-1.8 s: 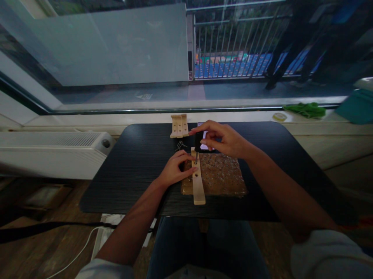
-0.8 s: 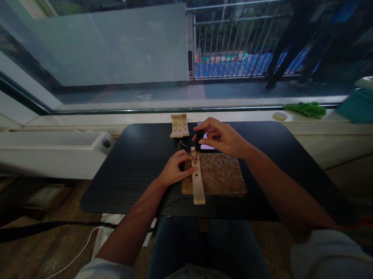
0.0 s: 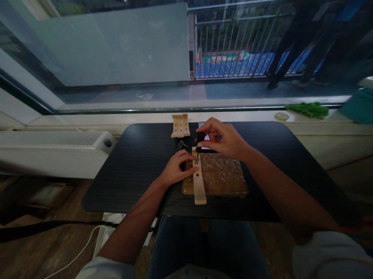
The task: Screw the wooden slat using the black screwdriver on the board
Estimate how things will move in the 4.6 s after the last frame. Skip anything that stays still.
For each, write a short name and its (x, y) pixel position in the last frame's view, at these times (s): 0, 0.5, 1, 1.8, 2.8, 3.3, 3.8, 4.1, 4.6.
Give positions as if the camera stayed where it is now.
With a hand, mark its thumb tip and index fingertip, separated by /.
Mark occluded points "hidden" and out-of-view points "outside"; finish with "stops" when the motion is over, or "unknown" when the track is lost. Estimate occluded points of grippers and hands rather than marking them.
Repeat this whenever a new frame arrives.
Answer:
right hand: (196, 146)/(198, 133) (194, 146)/(194, 133) (195, 146)/(194, 136) (203, 144)/(192, 137) (200, 146)/(194, 135) (198, 147)/(198, 135) (196, 145)/(190, 137) stops

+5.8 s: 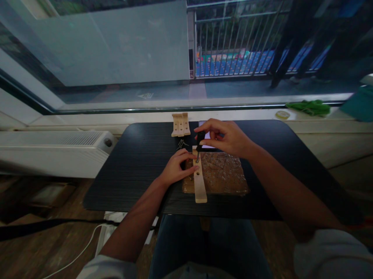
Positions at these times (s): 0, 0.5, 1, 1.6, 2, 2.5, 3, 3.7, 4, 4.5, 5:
right hand: (200, 143)/(194, 134) (197, 145)/(198, 133) (195, 145)/(203, 134) (199, 143)/(195, 134) (202, 142)/(197, 133) (201, 142)/(194, 132) (199, 144)/(198, 133) (196, 146)/(202, 134) (195, 146)/(202, 134) (194, 146)/(198, 134) (201, 141)/(194, 134)

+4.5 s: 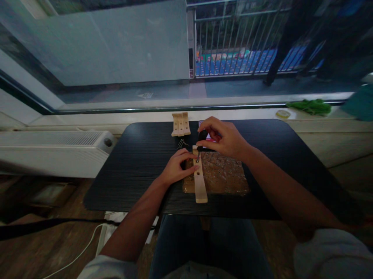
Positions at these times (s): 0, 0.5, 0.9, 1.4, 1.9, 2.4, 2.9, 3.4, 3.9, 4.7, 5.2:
right hand: (194, 146)/(198, 134) (202, 141)/(194, 134) (202, 140)/(193, 131) (198, 142)/(195, 132) (197, 143)/(198, 132) (195, 144)/(202, 133) (194, 144)/(196, 132) (200, 143)/(192, 134) (202, 143)/(193, 132) (197, 145)/(195, 131) (195, 145)/(197, 133)

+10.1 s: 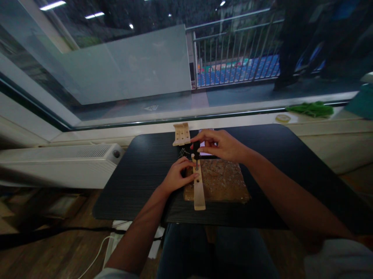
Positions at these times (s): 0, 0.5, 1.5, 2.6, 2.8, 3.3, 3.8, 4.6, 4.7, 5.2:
right hand: (197, 150)/(189, 143) (195, 152)/(195, 143) (192, 151)/(191, 143) (196, 150)/(191, 144) (197, 150)/(187, 143) (195, 151)/(186, 144) (193, 152)/(189, 143) (191, 152)/(195, 142) stops

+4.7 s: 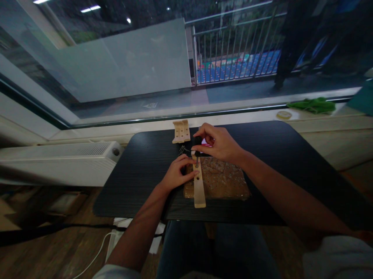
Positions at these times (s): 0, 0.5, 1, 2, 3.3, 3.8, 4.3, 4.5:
right hand: (191, 149)/(195, 139) (189, 151)/(187, 144) (198, 147)/(185, 139) (196, 148)/(185, 141) (191, 151)/(193, 139) (193, 152)/(187, 142) (198, 149)/(188, 142) (198, 149)/(185, 140)

